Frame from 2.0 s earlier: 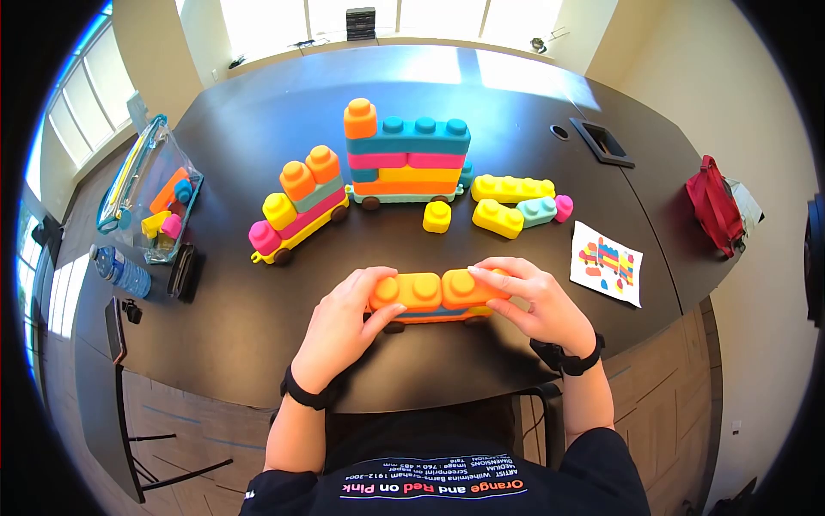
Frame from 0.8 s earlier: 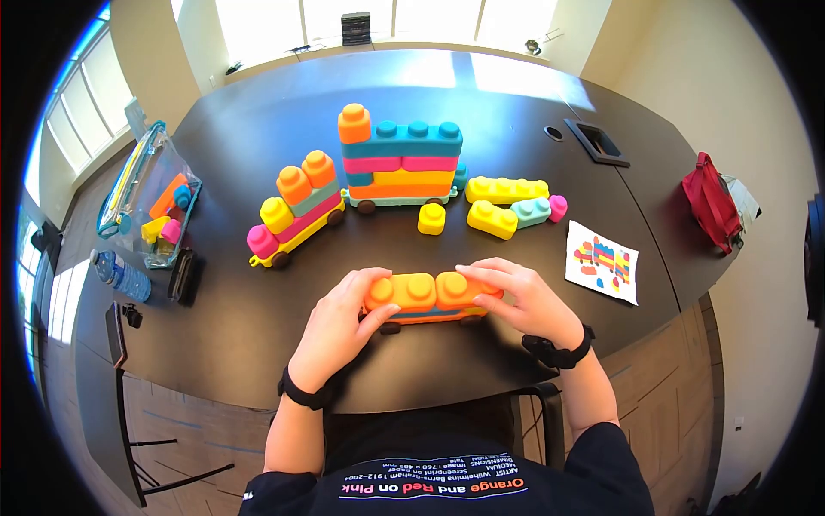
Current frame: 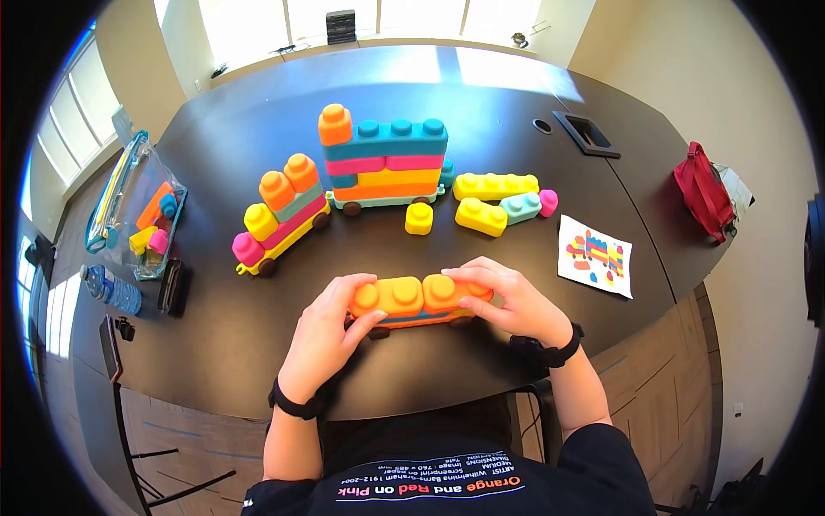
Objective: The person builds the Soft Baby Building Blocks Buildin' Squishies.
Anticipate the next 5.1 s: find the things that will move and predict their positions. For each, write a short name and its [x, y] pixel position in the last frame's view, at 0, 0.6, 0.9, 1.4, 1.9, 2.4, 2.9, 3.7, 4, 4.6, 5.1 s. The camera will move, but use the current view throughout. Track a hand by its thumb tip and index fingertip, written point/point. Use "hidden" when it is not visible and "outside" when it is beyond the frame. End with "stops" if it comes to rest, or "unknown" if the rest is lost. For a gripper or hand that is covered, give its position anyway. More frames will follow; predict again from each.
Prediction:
yellow two-stud block: [481, 217] [481, 217] [481, 217] [481, 217] [481, 217] [409, 260] [392, 291] stops
yellow single-stud block: [419, 219] [419, 219] [419, 219] [419, 219] [419, 219] [419, 219] [419, 219] [419, 219] [419, 219] [446, 244] [448, 284]
right hand: [462, 298]/[446, 269] [460, 299]/[446, 270] [461, 298]/[446, 269] [463, 299]/[448, 269] [494, 217]/[502, 204] [438, 256]/[440, 232] [410, 297]/[413, 265] [443, 248]/[439, 214] [444, 212]/[444, 193] [457, 243]/[451, 214] [452, 290]/[446, 263]

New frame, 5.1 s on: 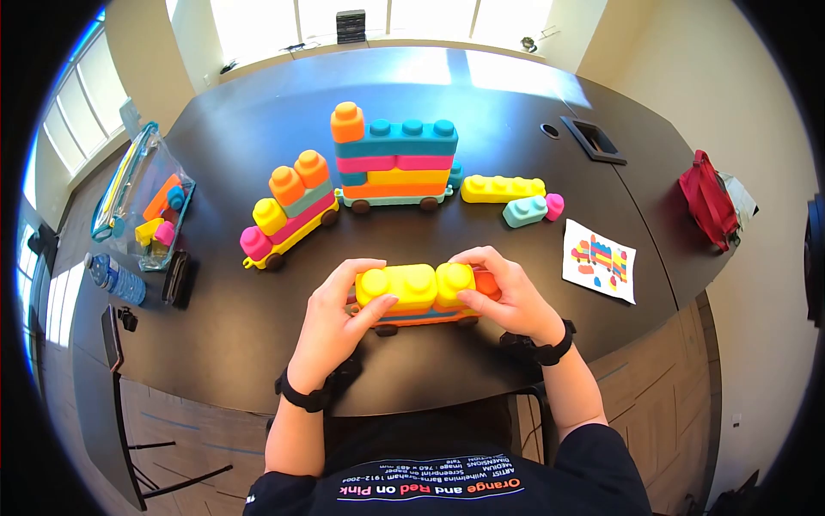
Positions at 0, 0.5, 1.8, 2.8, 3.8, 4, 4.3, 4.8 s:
teal single-stud block: [456, 174] [456, 174] [466, 160] [492, 279] [491, 278] [491, 279] [490, 278] [491, 289]
long yellow four-stud block: [503, 188] [503, 188] [503, 188] [503, 188] [502, 188] [503, 187] [518, 165] [437, 260]
left hand: [391, 294]/[378, 262] [399, 309]/[383, 261] [396, 302]/[386, 262] [399, 302]/[384, 263] [392, 301]/[382, 262] [393, 302]/[383, 263] [394, 302]/[383, 261] [368, 283]/[354, 226]
right hand: [459, 289]/[453, 262] [458, 290]/[452, 263] [462, 163]/[473, 148] [487, 289]/[490, 257] [530, 179]/[536, 174] [532, 180]/[539, 178] [555, 158]/[567, 157] [501, 234]/[515, 225]

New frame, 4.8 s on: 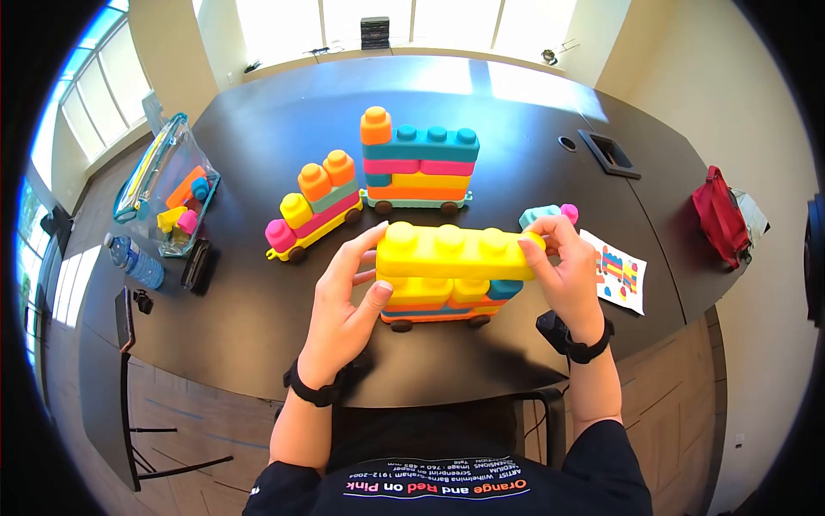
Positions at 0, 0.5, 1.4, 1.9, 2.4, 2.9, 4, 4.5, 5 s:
orange toy wagon with stacked blocks: [441, 311] [440, 313] [442, 311] [439, 312] [439, 312] [437, 315] [439, 314] [447, 311] [517, 243]
yellow two-stud block: [416, 290] [416, 297] [416, 297] [414, 297] [414, 298] [412, 298] [414, 298] [424, 295] [514, 211]
yellow single-stud block: [470, 289] [466, 295] [465, 296] [464, 296] [464, 295] [461, 297] [462, 295] [475, 292] [550, 235]
teal single-stud block: [505, 288] [498, 294] [499, 294] [499, 293] [494, 294] [496, 294] [496, 293] [544, 263] [574, 244]
long yellow four-stud block: [459, 252] [450, 266] [451, 268] [450, 268] [442, 281] [447, 282] [445, 284] [459, 282] [548, 211]
mint two-stud block: [539, 215] [539, 215] [540, 219] [517, 190] [458, 252] [456, 255] [454, 255] [469, 253] [572, 194]
pink single-stud block: [569, 213] [569, 213] [569, 213] [569, 213] [569, 213] hidden [519, 251] [533, 252] [608, 221]
left hand: [392, 274]/[381, 221] [393, 275]/[388, 239] [389, 279]/[383, 242] [392, 280]/[385, 241] [394, 279]/[385, 240] [389, 279]/[382, 240] [389, 278]/[381, 240] [396, 278]/[392, 234] [294, 218]/[297, 175]
right hand: [517, 236]/[530, 228] [501, 255]/[516, 242] [539, 213]/[541, 196] [528, 208]/[529, 180] [469, 267]/[457, 222] [530, 199]/[536, 165] [516, 269]/[514, 224] [495, 294]/[493, 251] [567, 241]/[573, 215]

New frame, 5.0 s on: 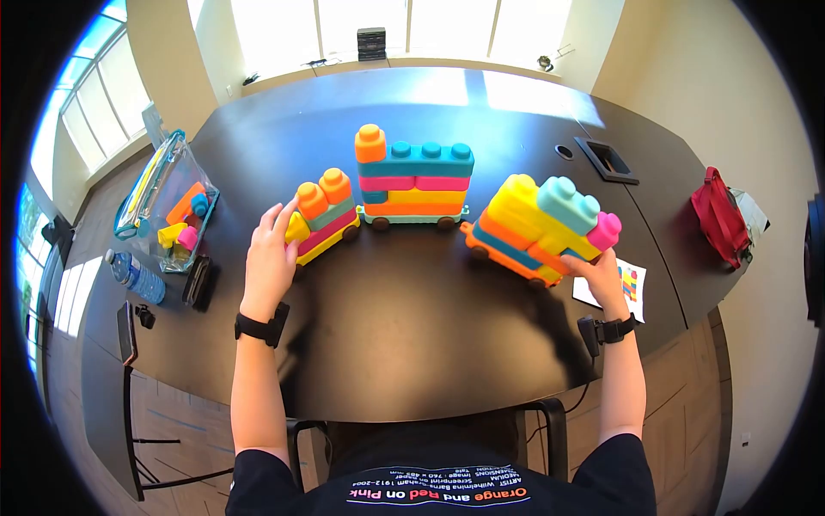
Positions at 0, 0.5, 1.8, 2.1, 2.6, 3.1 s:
orange toy wagon with stacked blocks: [514, 257] [513, 233] stops
yellow two-stud block: [511, 224] [509, 201] stops
yellow single-stud block: [547, 248] [544, 219] stops
teal single-stud block: [571, 255] [566, 229] stops
long yellow four-stud block: [544, 223] [539, 198] [531, 194] stops
mint two-stud block: [569, 205] [554, 177] [544, 174] stops
pink single-stud block: [605, 231] [592, 200] [583, 195] stops
left hand: [292, 236]/[294, 194] [287, 239]/[294, 196] [98, 427]/[83, 434] [98, 432]/[82, 423] [101, 441]/[90, 454] [104, 440]/[93, 452]
right hand: [564, 253]/[569, 226] [558, 225]/[567, 201] [739, 356]/[747, 345] [736, 350]/[745, 346] [737, 373]/[743, 379] [734, 367]/[741, 371]

